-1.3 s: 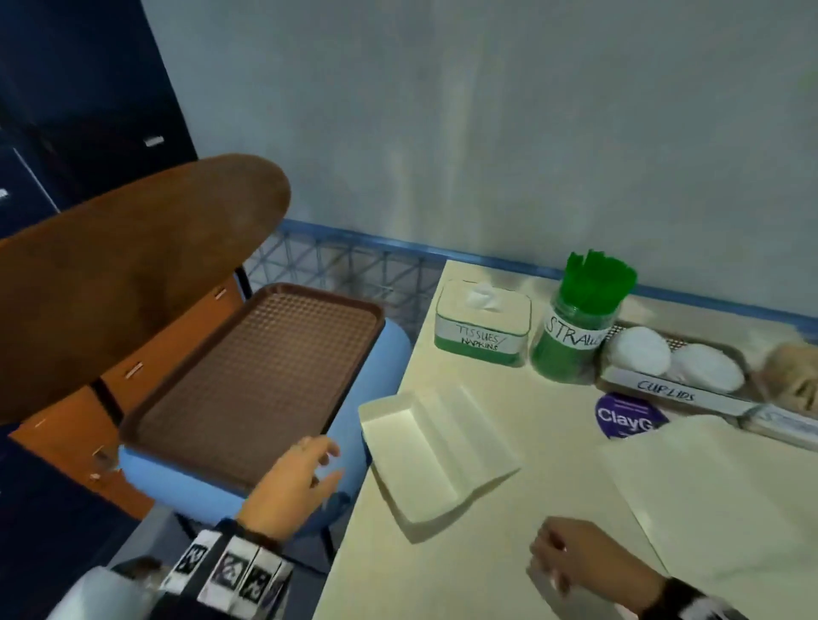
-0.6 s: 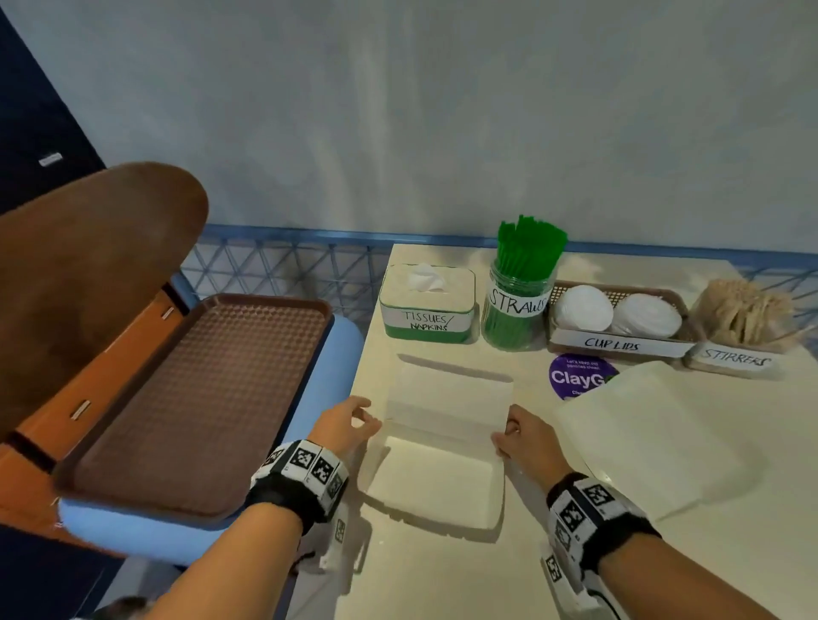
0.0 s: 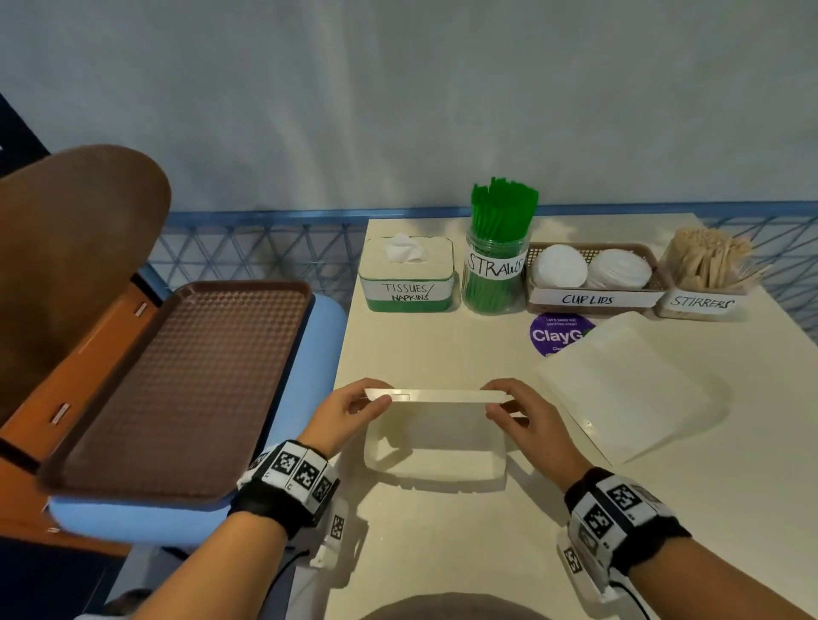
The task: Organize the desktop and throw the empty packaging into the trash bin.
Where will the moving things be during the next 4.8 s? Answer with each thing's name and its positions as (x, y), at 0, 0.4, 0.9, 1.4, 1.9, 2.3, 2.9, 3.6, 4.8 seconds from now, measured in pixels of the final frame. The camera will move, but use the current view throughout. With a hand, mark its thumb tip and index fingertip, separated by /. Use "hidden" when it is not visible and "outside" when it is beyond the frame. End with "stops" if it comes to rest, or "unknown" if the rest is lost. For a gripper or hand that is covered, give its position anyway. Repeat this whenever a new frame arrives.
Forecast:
white paper takeout box: (626, 384) (626, 384) (626, 384) (626, 384) (627, 381) (609, 402) (592, 418) (581, 426) (525, 396)
left hand: (393, 396)/(396, 392) (393, 476)/(407, 445) (376, 456)/(415, 418) (502, 399)/(495, 376) (608, 421)/(565, 396) (569, 397)/(512, 374) (560, 343)/(583, 337) (546, 450)/(569, 423) (414, 436)/(383, 451)
right hand: (487, 404)/(484, 391) (495, 458)/(469, 445) (495, 507)/(465, 450) (558, 422)/(539, 405) (705, 383)/(707, 351) (686, 431)/(701, 436) (645, 411)/(669, 411) (615, 465)/(596, 441) (557, 425)/(568, 423)

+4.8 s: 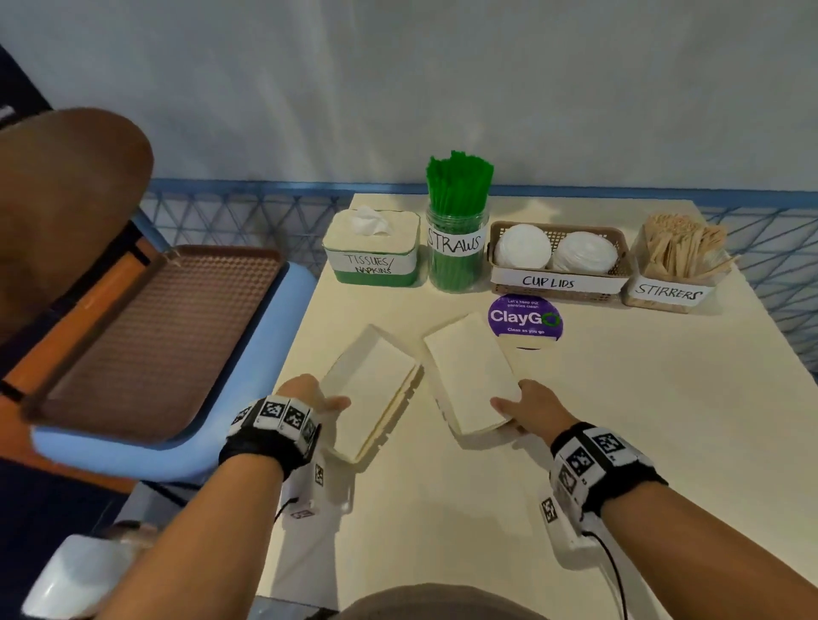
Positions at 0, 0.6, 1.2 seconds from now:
white paper takeout box: (368, 390) (169, 387) outside
white paper takeout box: (470, 373) (283, 352) outside
left hand: (350, 401)/(318, 411) (172, 407)/(168, 422) outside
right hand: (491, 403)/(506, 403) (307, 379)/(316, 369) (10, 499)/(26, 486)

